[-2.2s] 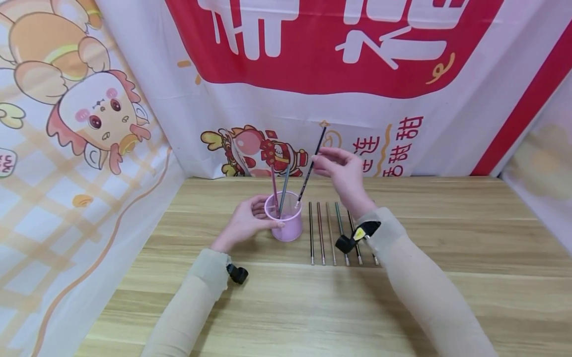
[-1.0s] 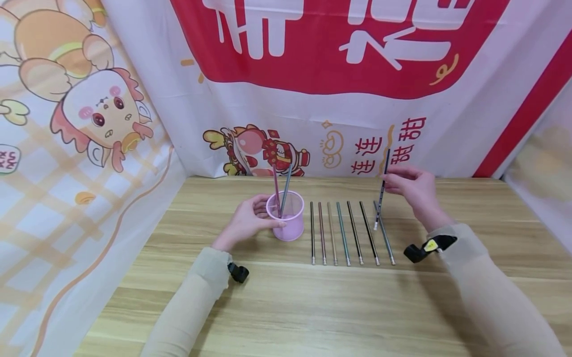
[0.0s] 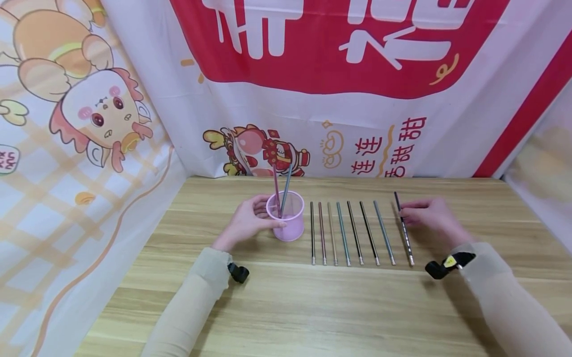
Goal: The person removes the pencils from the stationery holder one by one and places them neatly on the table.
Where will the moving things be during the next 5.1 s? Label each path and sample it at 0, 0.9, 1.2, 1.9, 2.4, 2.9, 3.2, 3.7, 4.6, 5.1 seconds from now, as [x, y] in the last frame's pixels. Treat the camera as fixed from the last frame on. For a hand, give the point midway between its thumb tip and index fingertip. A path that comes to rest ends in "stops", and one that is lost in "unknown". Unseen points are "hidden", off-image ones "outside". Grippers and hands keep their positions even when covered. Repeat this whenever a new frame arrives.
right hand: [395, 209] [392, 215] [391, 215] [392, 203] [355, 187] [305, 185] [290, 185] [284, 185] [286, 181] [295, 172]

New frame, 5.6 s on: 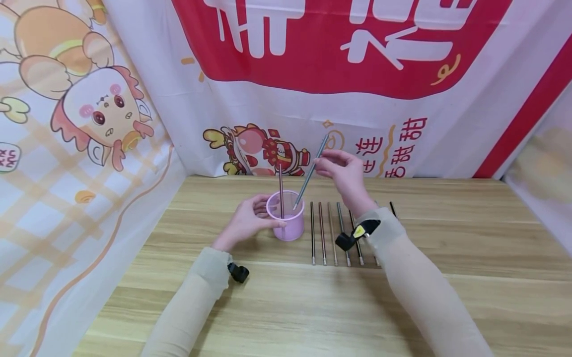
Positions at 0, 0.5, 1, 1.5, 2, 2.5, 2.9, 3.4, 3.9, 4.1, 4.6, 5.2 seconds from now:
teal pencil: [311, 172] [342, 167] [373, 176] [405, 187] [420, 206] [426, 228] [423, 232] [420, 233] stops
right hand: [313, 157] [345, 151] [375, 159] [405, 166] [415, 186] [416, 205] [411, 211] [408, 214] [407, 215] [407, 214] [417, 196] [396, 180]

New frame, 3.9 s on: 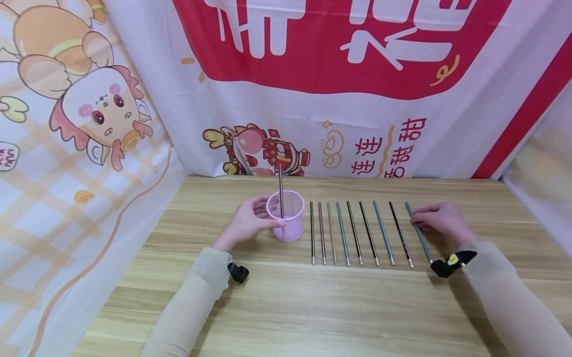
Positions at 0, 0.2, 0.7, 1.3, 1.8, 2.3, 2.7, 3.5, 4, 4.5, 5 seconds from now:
pink pencil: [282, 190] [282, 190] [282, 190] [282, 190] [282, 190] [282, 190] [282, 190] [280, 192] [285, 189] [294, 174] [319, 161]
right hand: [407, 215] [407, 214] [416, 196] [395, 180] [342, 186] [305, 188] [286, 187] [275, 184] [278, 176] [291, 157] [319, 147]

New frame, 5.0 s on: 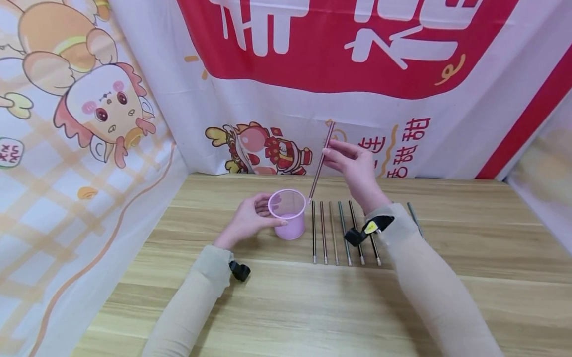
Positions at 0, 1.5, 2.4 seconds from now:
pink pencil: [322, 161] [425, 193] [445, 227]
right hand: [321, 146] [422, 170] [430, 205]

